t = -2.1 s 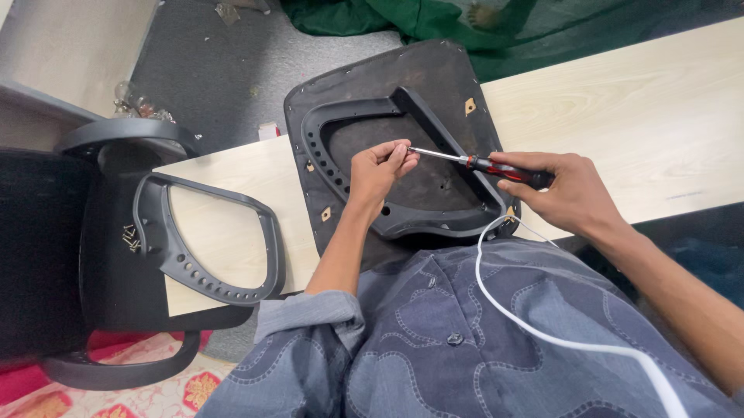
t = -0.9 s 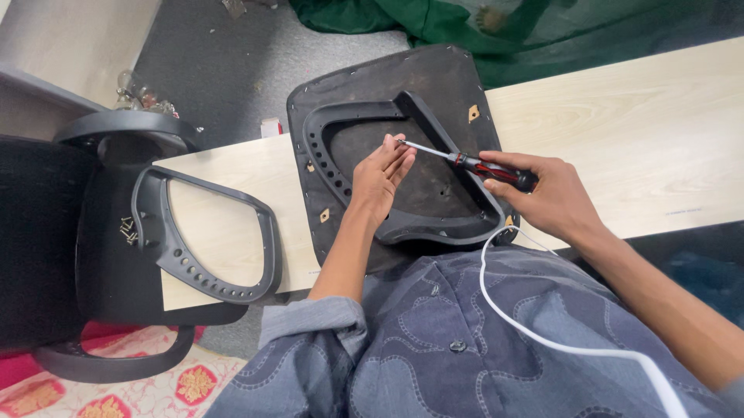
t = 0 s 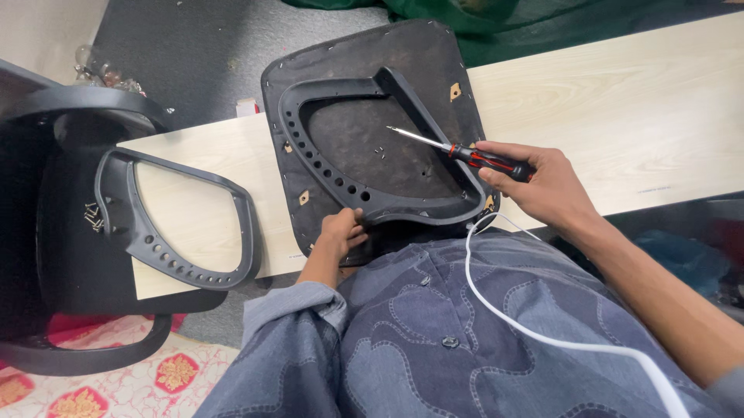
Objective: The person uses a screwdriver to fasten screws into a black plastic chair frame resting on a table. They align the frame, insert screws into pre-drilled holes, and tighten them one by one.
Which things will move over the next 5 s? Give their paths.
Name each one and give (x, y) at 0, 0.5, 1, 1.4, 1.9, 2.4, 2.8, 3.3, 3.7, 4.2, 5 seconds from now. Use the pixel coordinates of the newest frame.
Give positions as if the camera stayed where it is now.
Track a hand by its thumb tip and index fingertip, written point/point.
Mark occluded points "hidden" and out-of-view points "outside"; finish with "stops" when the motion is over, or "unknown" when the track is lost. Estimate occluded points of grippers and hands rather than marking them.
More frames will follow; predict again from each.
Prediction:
red and black screwdriver: (465, 154) (464, 153) (465, 153) (465, 151) (461, 149) (453, 152) (450, 154) (455, 159) (441, 162) (444, 158) (436, 175)
black plastic armrest frame: (379, 151) (376, 147) (377, 145) (380, 153) (375, 161) (386, 170) (403, 168) (404, 163) (403, 161) (378, 154) (400, 137)
small metal screw: (389, 128) (389, 126) (393, 128) (392, 126) (391, 123) (382, 133) (378, 135) (384, 142) (370, 145) (374, 141) (380, 175)
left hand: (359, 212)/(359, 216) (364, 184)/(319, 193) (361, 163)/(304, 171) (349, 170)/(310, 171) (342, 178)/(306, 194) (372, 222)/(350, 227) (438, 224)/(424, 232) (380, 229)/(359, 249) (352, 228)/(333, 223) (361, 229)/(345, 237) (430, 206)/(431, 228)
right hand: (483, 177)/(479, 150) (482, 175)/(478, 148) (481, 174)/(480, 150) (481, 172)/(479, 147) (478, 173)/(477, 146) (472, 173)/(466, 147) (468, 173)/(463, 148) (472, 179)/(468, 156) (459, 180)/(457, 158) (461, 177)/(458, 153) (453, 187)/(452, 169)

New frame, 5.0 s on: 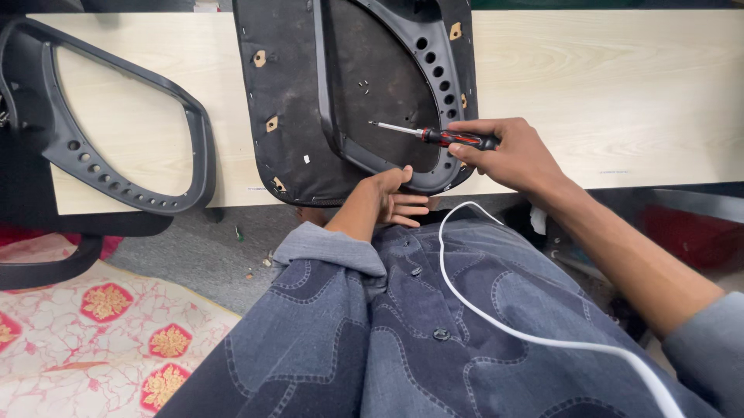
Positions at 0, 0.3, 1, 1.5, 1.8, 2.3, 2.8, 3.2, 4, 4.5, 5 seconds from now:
red and black screwdriver: (435, 136) (413, 137) (360, 136) (360, 138) (359, 135) (347, 139) (353, 140) (349, 142) (354, 134) stops
black plastic armrest frame: (389, 84) (386, 86) (378, 90) (379, 88) (380, 88) (373, 87) (376, 86) (379, 85) (380, 89) stops
small metal screw: (372, 123) (361, 139) (334, 152) (337, 156) (340, 156) (333, 159) (336, 163) hidden hidden hidden hidden
left hand: (407, 168)/(402, 191) (384, 179)/(387, 198) (335, 159)/(327, 159) (343, 165)/(335, 166) (346, 168)/(338, 164) (352, 166)/(348, 164) (353, 169)/(343, 166) stops
right hand: (452, 153)/(451, 132) (426, 147)/(424, 127) (366, 138)/(366, 122) (370, 141)/(369, 128) (371, 135)/(360, 125) (343, 132)/(353, 124) (366, 152)/(357, 130) (350, 142)/(350, 123) (366, 136)/(355, 122) (337, 132)/(370, 114) (368, 140)/(363, 128)

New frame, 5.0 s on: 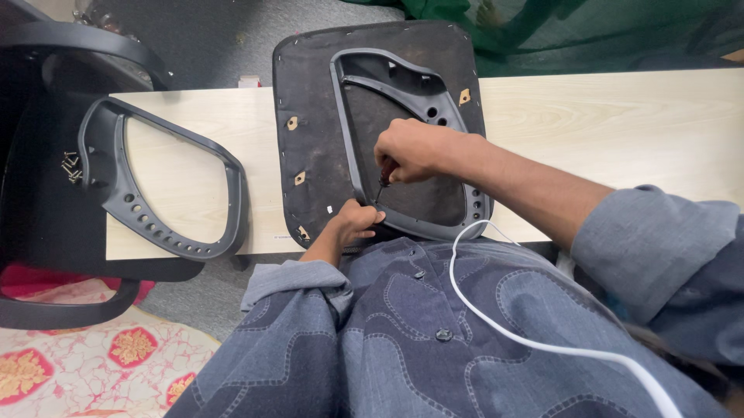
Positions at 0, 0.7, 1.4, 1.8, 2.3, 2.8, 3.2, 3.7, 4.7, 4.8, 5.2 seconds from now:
red and black screwdriver: (385, 175) (381, 180) (380, 186) (380, 181) (377, 185) (379, 180) (375, 185) (377, 185) (375, 200) (372, 200) hidden
right hand: (394, 180)/(390, 171) (378, 186)/(385, 164) (374, 178)/(398, 182) (394, 187)/(379, 181) (387, 175)/(392, 180) (396, 181)/(380, 178) (381, 183)/(392, 180) (390, 183)/(383, 187) (405, 203)/(399, 199) (391, 203)/(394, 199) (383, 201)/(393, 214)

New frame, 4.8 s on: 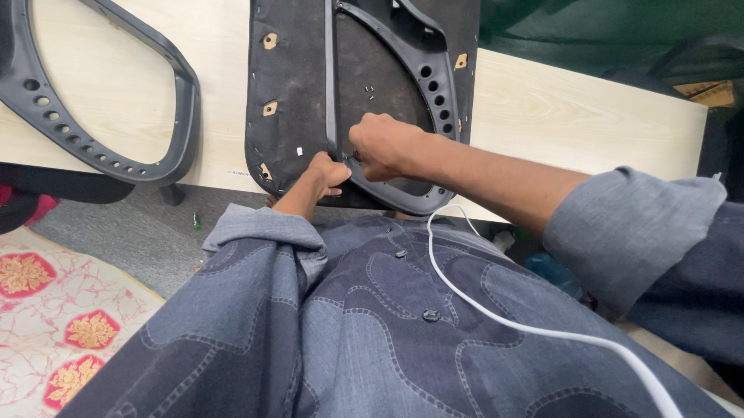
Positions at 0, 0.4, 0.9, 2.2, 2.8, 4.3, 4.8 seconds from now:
right hand: (376, 163)/(379, 159) (370, 159)/(378, 174) (376, 178)/(369, 168) (374, 171)/(371, 166) (372, 162)/(377, 176) (365, 159)/(354, 154) (339, 165)/(345, 149)

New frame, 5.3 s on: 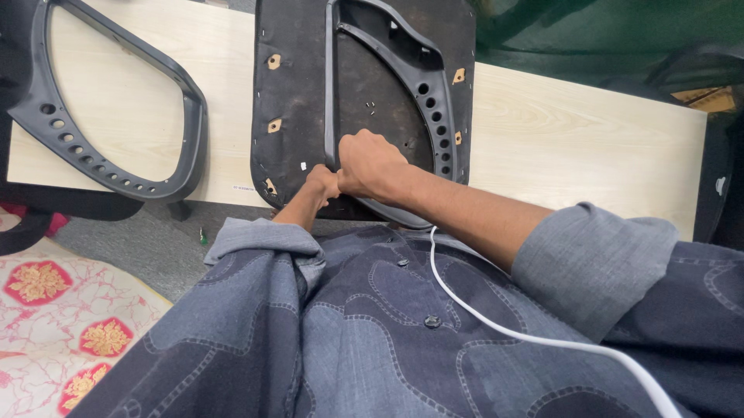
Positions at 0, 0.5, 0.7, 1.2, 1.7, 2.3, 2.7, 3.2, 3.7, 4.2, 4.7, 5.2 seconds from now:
right hand: (344, 177)/(357, 164) (354, 179)/(350, 169) (348, 178)/(350, 168) (348, 177)/(363, 170) (339, 187)/(349, 169) (356, 174)/(351, 170) (350, 183)/(345, 169) (356, 167)/(353, 163) (355, 170)/(360, 162) (360, 173)/(354, 166) (363, 175)/(370, 174) (363, 178)/(353, 171)

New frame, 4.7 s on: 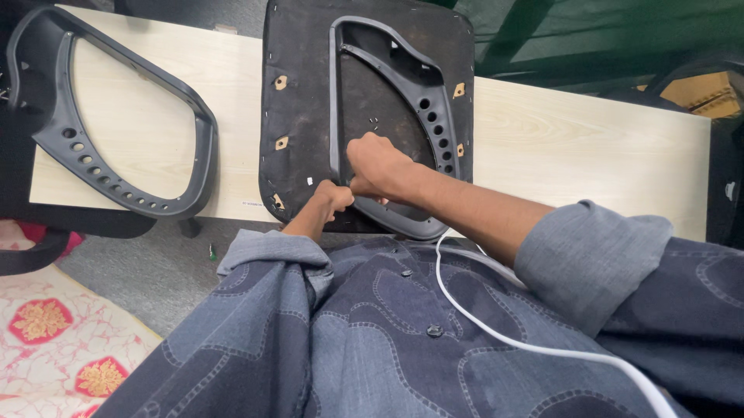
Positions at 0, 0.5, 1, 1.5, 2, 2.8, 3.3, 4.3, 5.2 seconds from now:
right hand: (367, 184)/(375, 184) (368, 187)/(358, 181) (363, 175)/(372, 176) (372, 182)/(362, 180) (374, 178)/(374, 170) (366, 173)/(378, 177) (367, 180)/(361, 176) (362, 185)/(359, 178) (361, 190)/(355, 185)

